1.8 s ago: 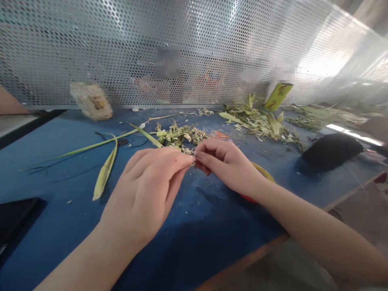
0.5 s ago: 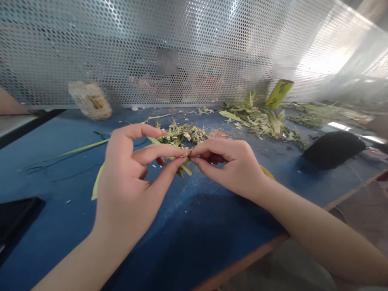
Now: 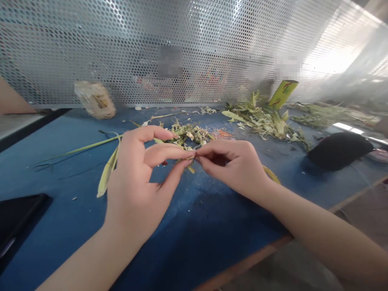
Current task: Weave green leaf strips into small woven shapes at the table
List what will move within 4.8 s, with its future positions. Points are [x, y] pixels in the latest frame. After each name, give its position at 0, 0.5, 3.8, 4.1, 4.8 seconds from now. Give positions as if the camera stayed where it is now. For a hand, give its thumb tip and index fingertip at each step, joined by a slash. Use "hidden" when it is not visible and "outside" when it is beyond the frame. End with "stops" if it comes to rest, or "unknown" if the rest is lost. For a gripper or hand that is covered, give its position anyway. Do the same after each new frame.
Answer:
small woven green leaf figure: [192, 162] [190, 162] [180, 172] [193, 172] [193, 178]
left hand: [182, 157]/[188, 154] [179, 157]/[192, 158] [185, 172]/[192, 165] [190, 169]/[164, 133] [189, 162]/[153, 130]
right hand: [202, 161]/[193, 161] [196, 162]/[191, 166] [199, 168]/[202, 174] [201, 167]/[205, 172] [203, 165]/[202, 168]

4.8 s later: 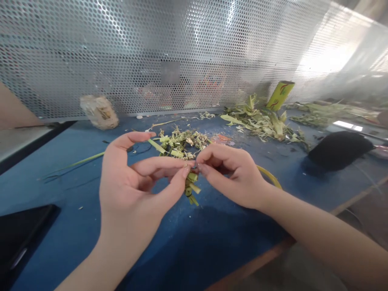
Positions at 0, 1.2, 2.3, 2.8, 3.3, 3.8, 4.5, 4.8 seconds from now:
small woven green leaf figure: [191, 184] [191, 178] [186, 175] [185, 177] [184, 179] [183, 176] [181, 172] [181, 172]
left hand: [187, 169]/[152, 142] [188, 165]/[152, 142] [183, 162]/[149, 143] [185, 165]/[153, 144] [184, 162]/[153, 143] [181, 160]/[152, 142] [177, 157]/[142, 140] [178, 157]/[144, 141]
right hand: [201, 171]/[200, 174] [200, 157]/[201, 164] [193, 169]/[194, 159] [192, 179]/[192, 169] [201, 179]/[192, 169] [201, 165]/[190, 165] [204, 160]/[200, 166] [205, 147]/[194, 157]

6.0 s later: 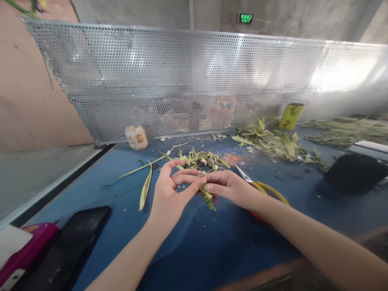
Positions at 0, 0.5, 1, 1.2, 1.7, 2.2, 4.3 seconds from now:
small woven green leaf figure: [206, 193] [202, 185] [205, 178] [205, 179] [205, 185] [201, 186] [192, 181]
left hand: [203, 179]/[184, 164] [197, 175]/[180, 164] [201, 179]/[185, 155] [203, 183]/[184, 153] [200, 180]/[180, 153] [198, 180]/[182, 159] [188, 174]/[173, 154]
right hand: [203, 187]/[202, 194] [199, 196]/[194, 180] [205, 183]/[196, 176] [206, 184]/[195, 177] [206, 186]/[194, 181] [199, 187]/[198, 180] unknown

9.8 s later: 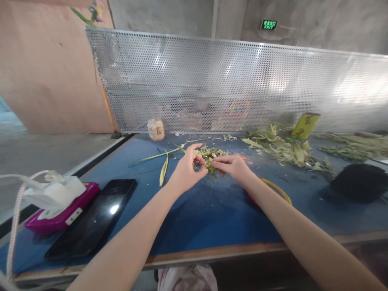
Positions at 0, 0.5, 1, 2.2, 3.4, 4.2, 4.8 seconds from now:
small woven green leaf figure: [210, 166] [209, 164] [208, 184] [210, 164] [211, 164] [207, 165] [206, 164]
left hand: [204, 167]/[204, 145] [204, 161]/[204, 150] [205, 169]/[206, 147] [205, 156]/[189, 147] [208, 159]/[191, 148] [205, 157]/[193, 151] [206, 162]/[192, 145]
right hand: [211, 164]/[209, 164] [213, 161]/[210, 163] [205, 182]/[205, 189] [214, 159]/[211, 158] [218, 159]/[211, 159] [214, 164]/[207, 161] [211, 169]/[207, 167]

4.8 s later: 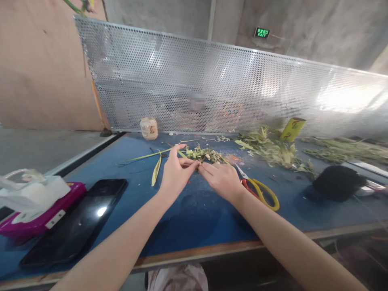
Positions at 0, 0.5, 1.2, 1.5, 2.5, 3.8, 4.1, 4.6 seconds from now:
small woven green leaf figure: [199, 165] [197, 169] [197, 166] [197, 166] [200, 167] [202, 169] [204, 171] [206, 171]
left hand: [199, 163]/[186, 146] [196, 166]/[194, 147] [191, 162]/[185, 145] [190, 161]/[186, 145] [195, 162]/[197, 143] [197, 165]/[199, 145] [198, 165]/[198, 147] [203, 164]/[201, 144]
right hand: [204, 170]/[200, 168] [199, 174]/[198, 173] [204, 171]/[200, 171] [207, 167]/[203, 169] [209, 165]/[205, 166] [206, 163]/[204, 166] [209, 158]/[209, 162] [210, 158]/[210, 163]

